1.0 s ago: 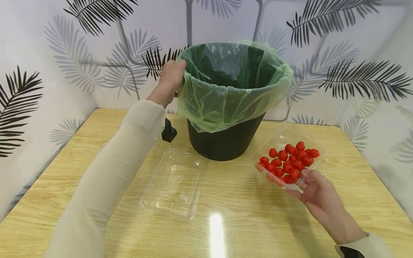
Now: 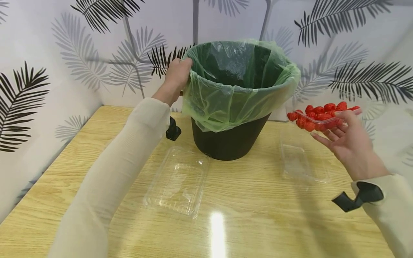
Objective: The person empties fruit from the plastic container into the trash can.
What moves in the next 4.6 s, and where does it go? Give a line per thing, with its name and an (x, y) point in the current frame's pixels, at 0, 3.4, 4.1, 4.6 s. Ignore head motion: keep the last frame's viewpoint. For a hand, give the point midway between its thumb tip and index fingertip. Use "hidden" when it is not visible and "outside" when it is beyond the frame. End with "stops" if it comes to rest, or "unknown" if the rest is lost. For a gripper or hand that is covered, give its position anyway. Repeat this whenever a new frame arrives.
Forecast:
clear plastic container: (321, 115) (292, 35) (283, 36) (274, 39)
bunch of red strawberries: (321, 117) (286, 49) (277, 50) (269, 53)
right hand: (325, 114) (296, 45) (289, 45) (282, 48)

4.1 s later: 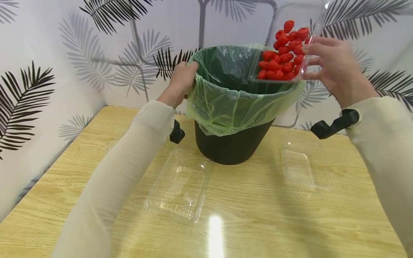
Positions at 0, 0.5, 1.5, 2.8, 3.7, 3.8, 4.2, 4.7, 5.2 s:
clear plastic container: (289, 42) (280, 44) (278, 42) stops
bunch of red strawberries: (283, 55) (275, 58) (274, 53) (270, 63) (272, 60) (271, 60) (271, 65) (260, 64) (260, 65)
right hand: (295, 51) (288, 54) (286, 50) (289, 47) stops

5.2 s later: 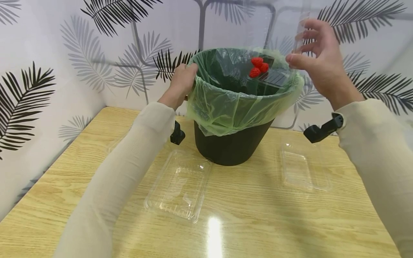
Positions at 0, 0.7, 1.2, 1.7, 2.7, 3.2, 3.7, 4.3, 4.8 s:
clear plastic container: (276, 42) (271, 43) (273, 42) (290, 40) (367, 54) (360, 88) (331, 124) (303, 166) (285, 186)
right hand: (289, 50) (286, 51) (287, 50) (298, 45) (371, 58) (368, 93) (337, 130) (311, 165) (293, 180)

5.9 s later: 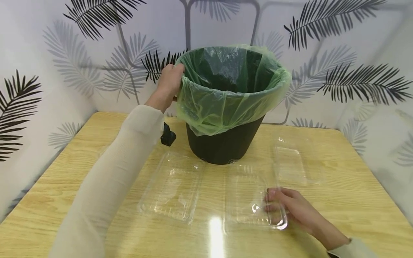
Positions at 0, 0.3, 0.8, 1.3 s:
right hand: (265, 185) (265, 186) (266, 190) (274, 173)

